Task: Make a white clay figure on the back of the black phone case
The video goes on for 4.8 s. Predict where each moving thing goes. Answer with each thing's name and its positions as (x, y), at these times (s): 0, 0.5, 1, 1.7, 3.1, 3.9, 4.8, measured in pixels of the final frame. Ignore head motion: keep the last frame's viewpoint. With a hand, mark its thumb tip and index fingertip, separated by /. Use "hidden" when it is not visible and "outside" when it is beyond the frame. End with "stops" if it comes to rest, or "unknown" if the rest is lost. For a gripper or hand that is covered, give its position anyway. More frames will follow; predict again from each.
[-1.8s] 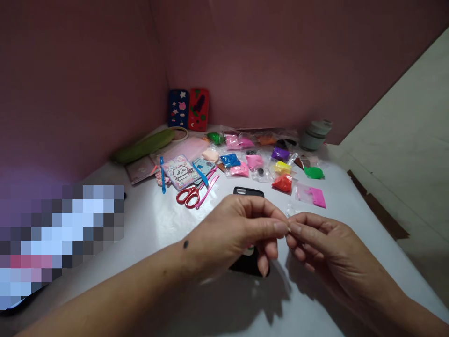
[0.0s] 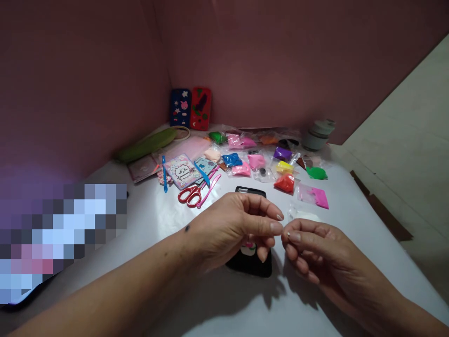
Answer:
left hand: (290, 230)/(281, 223) (284, 219)/(280, 223) (275, 213)/(277, 211) (267, 210)/(275, 206) (255, 199)/(251, 206) (281, 221)/(282, 235) (278, 228)/(284, 234)
right hand: (282, 232)/(287, 245) (284, 232)/(286, 243) (284, 233)/(285, 241) (286, 231)/(281, 227) (282, 226)/(278, 231) (280, 228)/(278, 246) (281, 234)/(280, 244)

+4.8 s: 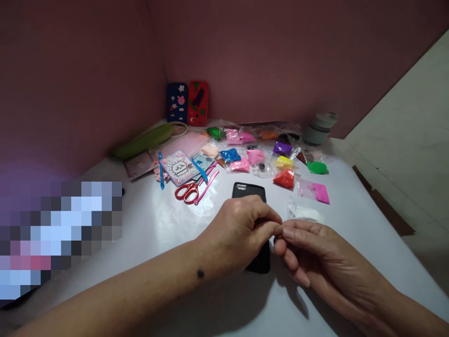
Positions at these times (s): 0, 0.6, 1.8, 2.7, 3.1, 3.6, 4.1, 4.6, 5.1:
left hand: (276, 224)/(282, 230) (276, 223)/(287, 227) (273, 221)/(281, 227) (273, 225)/(284, 231) (248, 198)/(255, 203) (242, 195)/(246, 202) (243, 197)/(245, 205) (246, 200)/(247, 208) (246, 202)/(250, 208)
right hand: (279, 229)/(278, 240) (281, 227)/(280, 239) (281, 227)/(280, 244) (279, 228)/(280, 243) (279, 229)/(274, 233) (275, 224)/(272, 232) (274, 224)/(273, 234) (275, 223)/(273, 231) (274, 219)/(271, 226)

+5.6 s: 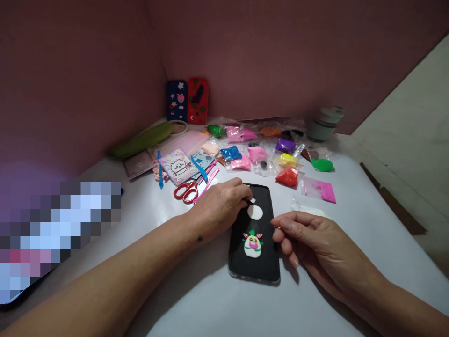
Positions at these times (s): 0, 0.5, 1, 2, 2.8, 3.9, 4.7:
tiny white clay piece: (253, 200) hidden hidden hidden hidden (294, 242) hidden
left hand: (244, 200)/(251, 202) (244, 201)/(248, 208) (251, 198)/(255, 202) (277, 202)/(280, 213) (269, 194)/(265, 208) (300, 243)/(297, 254) (306, 245)/(291, 253)
right hand: (276, 220)/(273, 226) (276, 220)/(273, 226) (286, 215)/(279, 220) (294, 217)/(282, 217) (290, 224)/(284, 228) (297, 252)/(290, 243) (296, 253)/(291, 249)

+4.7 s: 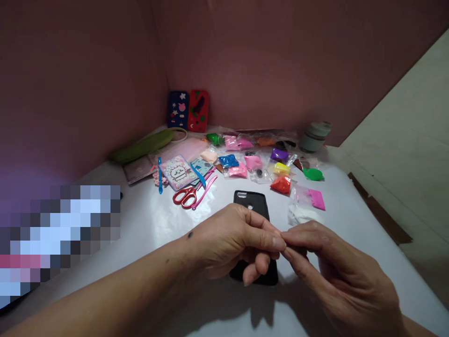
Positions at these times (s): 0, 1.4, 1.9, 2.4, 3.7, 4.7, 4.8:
black phone case: (253, 236) (237, 237) (237, 217) (247, 220) (249, 220) (254, 215) (253, 215)
left hand: (296, 244)/(284, 254) (250, 205)/(245, 210) (245, 182)/(239, 189) (249, 200)/(253, 204) (248, 196)/(257, 202) (256, 208)/(262, 198) (254, 210)/(261, 198)

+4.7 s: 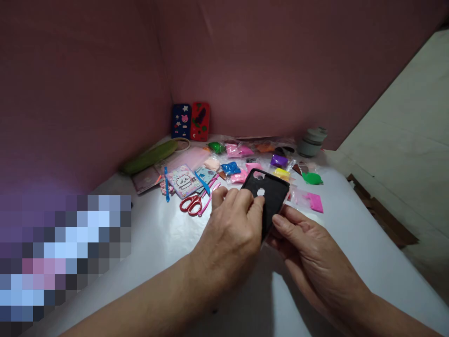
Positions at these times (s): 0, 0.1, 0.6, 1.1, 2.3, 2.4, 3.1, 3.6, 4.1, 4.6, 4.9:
black phone case: (257, 219) (257, 219) (257, 219) (255, 236) (254, 239) (254, 240) (254, 244) stops
tiny white clay piece: hidden hidden hidden (264, 209) (264, 216) (264, 217) (265, 222) (267, 222) stops
left hand: (259, 213)/(264, 203) (258, 214)/(263, 203) (260, 211)/(265, 201) (237, 172)/(255, 188) (236, 181)/(252, 188) (238, 180)/(253, 189) (242, 181)/(257, 195) (244, 182)/(258, 193) (244, 183)/(259, 195) (245, 183)/(259, 198) (246, 183)/(259, 199)
right hand: (271, 212)/(262, 194) (271, 212)/(262, 193) (270, 211)/(262, 194) (275, 211)/(267, 193) (271, 220)/(266, 211) (270, 220)/(267, 212) (269, 221)/(267, 221) (274, 224)/(273, 206) (273, 220)/(282, 185) (271, 218)/(263, 195) (269, 218)/(262, 197)

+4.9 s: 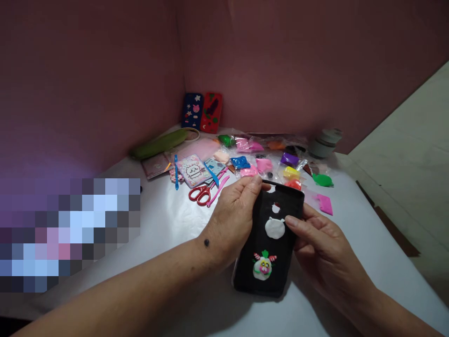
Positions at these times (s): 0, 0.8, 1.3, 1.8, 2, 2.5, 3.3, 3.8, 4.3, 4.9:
black phone case: (270, 238) (270, 240) (275, 247) (274, 247) (272, 244) (295, 236) (291, 256) (292, 259) stops
tiny white clay piece: (283, 220) (283, 221) (285, 224) (288, 227) (285, 223) (306, 209) (292, 226) stops
left hand: (263, 175)/(274, 194) (263, 176)/(274, 194) (270, 183)/(277, 201) (270, 182)/(277, 201) (267, 180)/(272, 197) (248, 167)/(250, 168) (281, 221)/(285, 230) (280, 215)/(283, 233) stops
right hand: (284, 213)/(277, 191) (284, 215)/(276, 199) (277, 223)/(270, 197) (291, 210)/(289, 206) (290, 208)/(286, 204) (302, 195)/(301, 190) (287, 207)/(285, 209) stops

